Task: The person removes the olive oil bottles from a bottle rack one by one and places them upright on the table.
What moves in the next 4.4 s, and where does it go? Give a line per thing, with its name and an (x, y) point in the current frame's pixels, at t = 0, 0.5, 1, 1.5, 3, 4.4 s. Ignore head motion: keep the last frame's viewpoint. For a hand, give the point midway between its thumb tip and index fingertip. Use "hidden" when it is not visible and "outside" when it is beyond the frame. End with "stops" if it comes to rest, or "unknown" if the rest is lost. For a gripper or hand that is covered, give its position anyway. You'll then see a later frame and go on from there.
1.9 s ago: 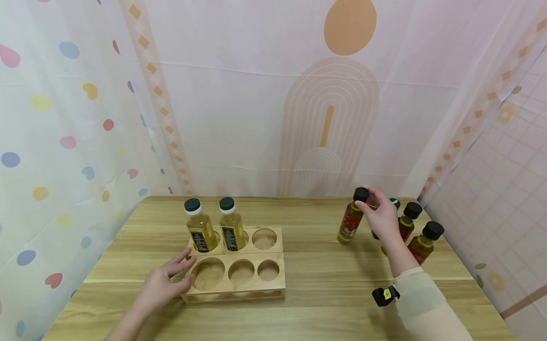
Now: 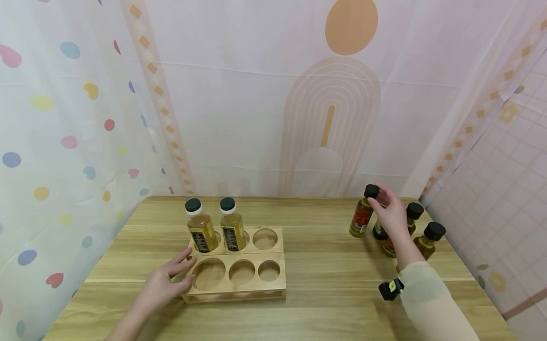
right hand: (359, 191) (361, 196) (359, 207) (338, 217) (242, 222) (214, 205)

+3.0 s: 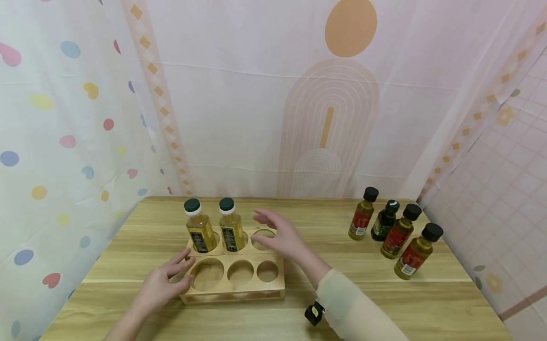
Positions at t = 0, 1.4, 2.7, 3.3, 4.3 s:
olive oil bottle with dark label and green cap: (232, 227) (231, 229) (234, 223) (257, 218) (324, 224)
right hand: (241, 222) (213, 205) (220, 200) (246, 194) (317, 200)

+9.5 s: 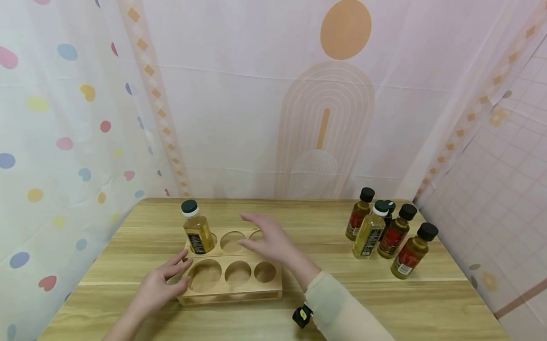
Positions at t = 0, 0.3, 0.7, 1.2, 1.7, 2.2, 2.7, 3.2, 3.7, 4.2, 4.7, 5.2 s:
olive oil bottle with dark label and green cap: (197, 229) (197, 229) (197, 229) (197, 229) (197, 229) (196, 230) (197, 232) (198, 229) (211, 218) (242, 218) (273, 219) (306, 235)
right hand: (228, 226) (214, 225) (201, 225) (186, 215) (178, 208) (175, 207) (176, 211) (180, 206) (195, 196) (227, 195) (263, 196) (299, 212)

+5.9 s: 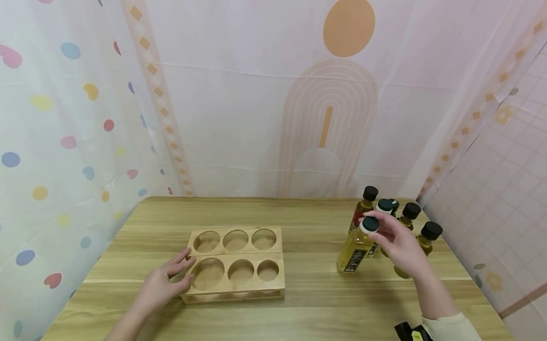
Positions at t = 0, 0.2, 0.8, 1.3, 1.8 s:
olive oil bottle with dark label and green cap: (356, 247) (368, 249) (382, 252) stops
right hand: (351, 224) (364, 227) (379, 227) (381, 225) (382, 224)

